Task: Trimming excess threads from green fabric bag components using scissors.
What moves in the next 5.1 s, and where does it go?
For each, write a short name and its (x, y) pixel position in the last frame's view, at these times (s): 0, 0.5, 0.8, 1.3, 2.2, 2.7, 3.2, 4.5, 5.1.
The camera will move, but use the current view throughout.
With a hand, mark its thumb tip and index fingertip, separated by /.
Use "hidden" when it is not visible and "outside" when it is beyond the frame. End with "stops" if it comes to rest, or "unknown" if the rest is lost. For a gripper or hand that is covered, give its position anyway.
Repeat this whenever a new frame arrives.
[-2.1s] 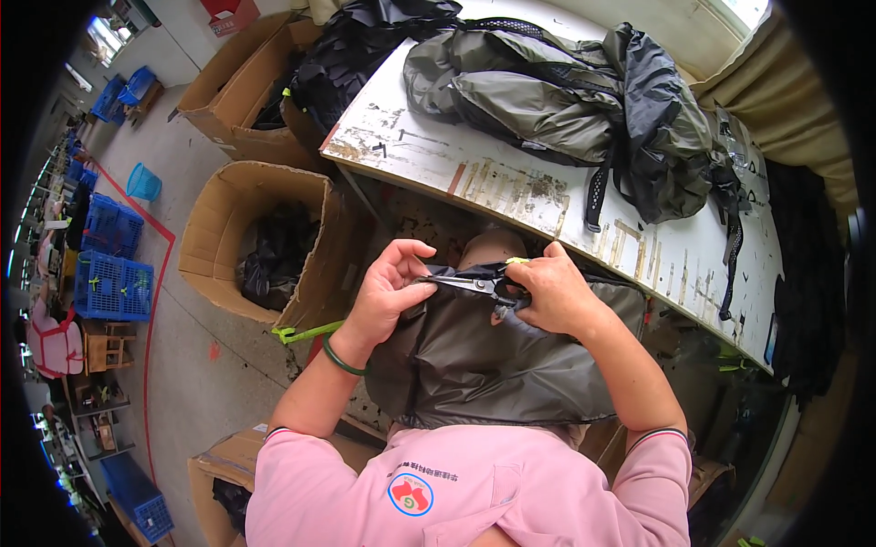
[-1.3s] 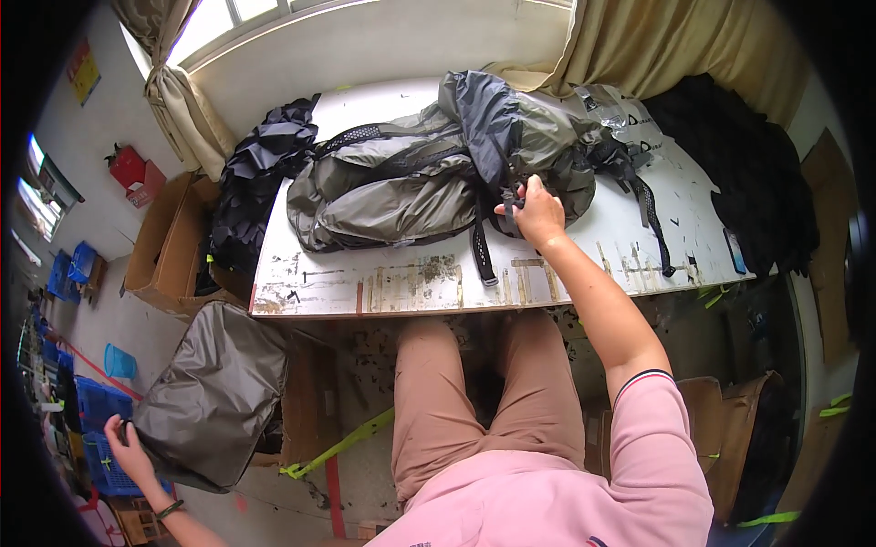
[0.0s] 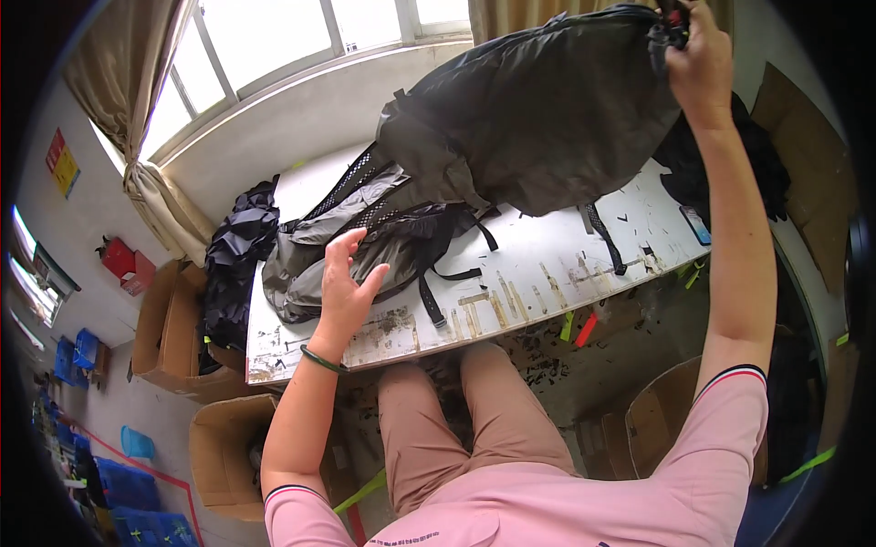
metal scissors with wrapped handles: (673, 19) (437, 298) (305, 446) (563, 325) (586, 339) (563, 357) (466, 375) (440, 392) (433, 397)
olive green fabric bag piece: (527, 116) (761, 255) (475, 418) (470, 435) (465, 436) (448, 440) (442, 442) (438, 449) (437, 452)
left hand: (387, 270)/(365, 235) (637, 427)/(640, 401) (607, 501)/(605, 485) (406, 387)/(405, 374) (331, 413)/(327, 395) (348, 398)/(342, 383) (400, 405)/(397, 399) (397, 415)/(393, 408) (399, 421)/(392, 387)

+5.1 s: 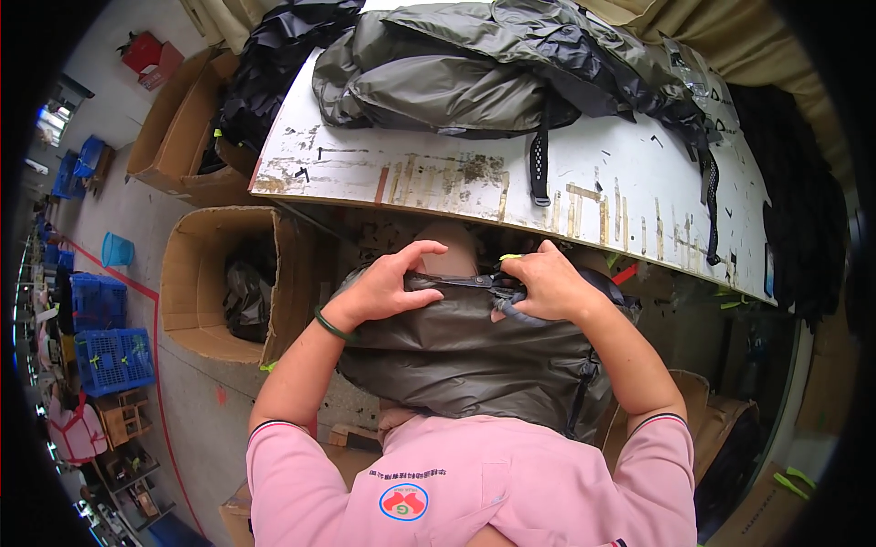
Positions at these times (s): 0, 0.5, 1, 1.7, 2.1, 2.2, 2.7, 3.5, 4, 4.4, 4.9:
metal scissors with wrapped handles: (487, 283) (486, 288) (519, 295) (469, 284) (468, 287) (469, 288) (473, 283) hidden hidden (614, 406) (634, 406)
olive green fabric bag piece: (468, 356) (468, 356) (458, 349) (459, 368) (461, 370) (462, 370) (465, 367) (415, 173) (726, 468) (514, 355) (545, 366)
left hand: (436, 299)/(444, 252) (437, 305)/(446, 256) (385, 282)/(389, 269) (414, 306)/(422, 286) (416, 309)/(424, 293) (416, 309)/(424, 293) (424, 315)/(434, 297) (479, 379)/(483, 364) (52, 240)/(56, 196) (468, 288)/(474, 256) (604, 322)/(614, 310)
right hand: (497, 322)/(518, 285) (496, 327)/(522, 293) (511, 322)/(534, 300) (485, 325)/(508, 280) (487, 328)/(510, 285) (490, 327)/(513, 287) (505, 308)/(519, 274) outside unknown

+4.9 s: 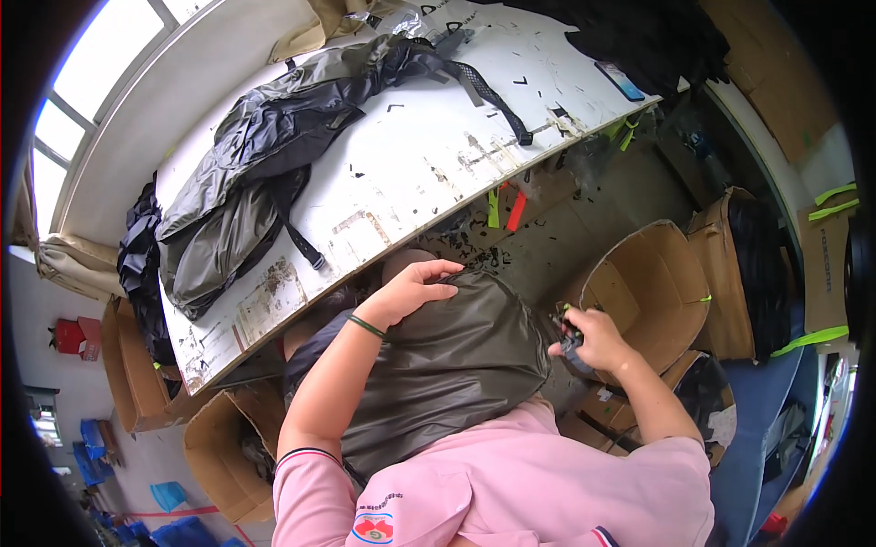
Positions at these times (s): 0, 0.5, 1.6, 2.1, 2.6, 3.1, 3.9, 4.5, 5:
metal scissors with wrapped handles: (565, 330) (511, 289) (496, 248) (479, 289) (477, 291) (471, 287) (452, 298) (471, 289) (495, 266)
olive green fabric bag piece: (438, 369) (435, 380) (423, 384) (417, 386) (416, 388) (412, 388) (410, 388) (404, 392) (401, 385)
right hand: (549, 355)/(568, 331) (535, 313)/(543, 275) (498, 290)/(506, 280) (508, 309)/(504, 273) (507, 306)/(506, 273) (501, 306)/(501, 269) (486, 308)/(482, 279) (495, 287)/(485, 278) (511, 265)/(504, 258)

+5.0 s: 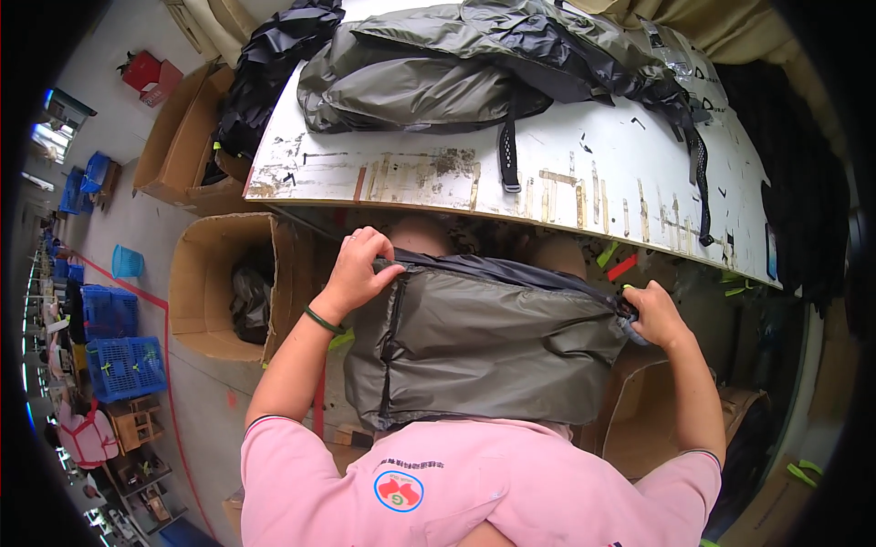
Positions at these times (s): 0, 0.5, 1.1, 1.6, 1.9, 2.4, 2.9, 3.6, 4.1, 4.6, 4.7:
metal scissors with wrapped handles: (623, 309) (620, 307) (620, 299) (460, 274) (434, 275) (436, 275) (586, 110) (593, 82) (615, 101) (773, 186) (823, 253)
olive green fabric bag piece: (486, 345) (491, 343) (493, 339) (478, 345) (476, 349) (477, 350) (228, 286) hidden hidden (239, 300) (239, 300)
olive green fabric bag piece: (513, 45) (513, 45) (513, 45) (513, 45) (513, 45) (513, 45) (513, 45) (513, 58) (527, 54) outside outside
left hand: (403, 277)/(390, 261) (405, 288)/(389, 276) (396, 294)/(388, 285) (392, 290)/(392, 283) (391, 291)/(391, 285) (387, 292)/(388, 286) (90, 355)/(91, 344) (438, 36)/(438, 29) outside unknown
right hand: (633, 318)/(634, 309) (633, 316)/(632, 305) (629, 310)/(630, 296) (492, 296)/(495, 267) (460, 298)/(467, 267) (466, 297)/(474, 269) (556, 126)/(583, 119) (581, 96)/(595, 86) (599, 107)/(619, 95) (739, 136)/(759, 155) (788, 187)/(806, 207)

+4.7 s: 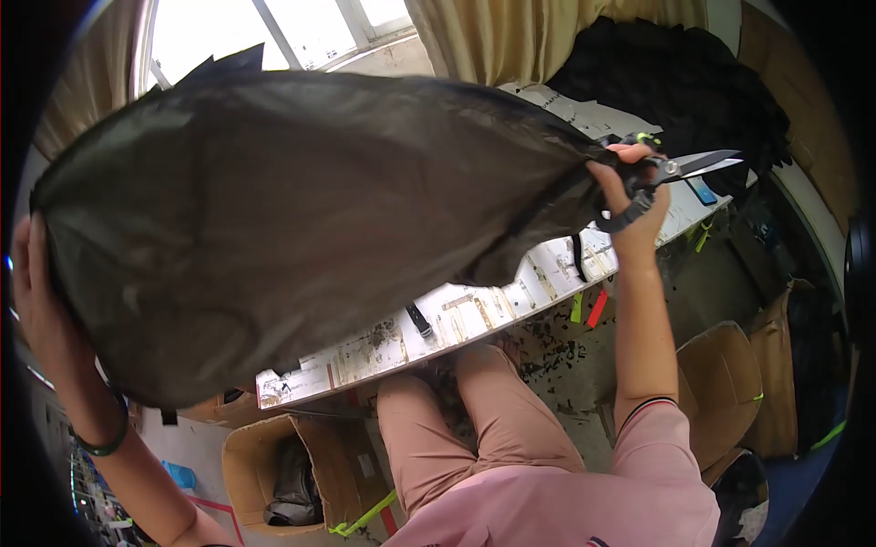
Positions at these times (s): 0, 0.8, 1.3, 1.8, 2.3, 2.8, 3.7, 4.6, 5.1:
metal scissors with wrapped handles: (668, 170) (560, 340) (468, 375) (440, 385) (431, 392) (425, 394) (420, 401) (386, 415) (397, 414)
olive green fabric bag piece: (308, 219) (457, 445) (445, 452) (438, 454) (435, 458) (434, 459) (432, 463) (414, 469) (413, 470)
left hand: (51, 249)/(49, 209) (356, 414)/(348, 402) (387, 423)/(383, 409) (387, 427)/(383, 413) (386, 431)/(382, 417) (387, 432)/(384, 412) (387, 437)/(381, 401) (361, 447)/(361, 433) unknown
right hand: (589, 166)/(619, 158) (551, 353)/(563, 341) (481, 399)/(487, 366) (459, 406)/(463, 373) (451, 412)/(453, 380) (445, 413)/(447, 382) (439, 419)/(444, 388) (409, 433)/(407, 402) (421, 429)/(417, 397)

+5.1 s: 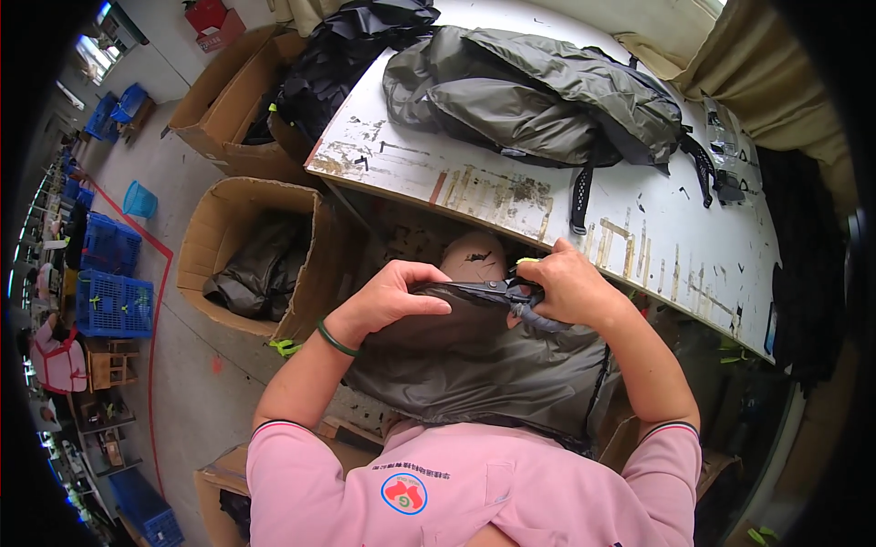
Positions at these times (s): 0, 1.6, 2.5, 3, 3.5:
metal scissors with wrapped handles: (501, 290) hidden (589, 447) (660, 388) (651, 383)
olive green fabric bag piece: (472, 362) (480, 115) (548, 366) (574, 390) (567, 392)

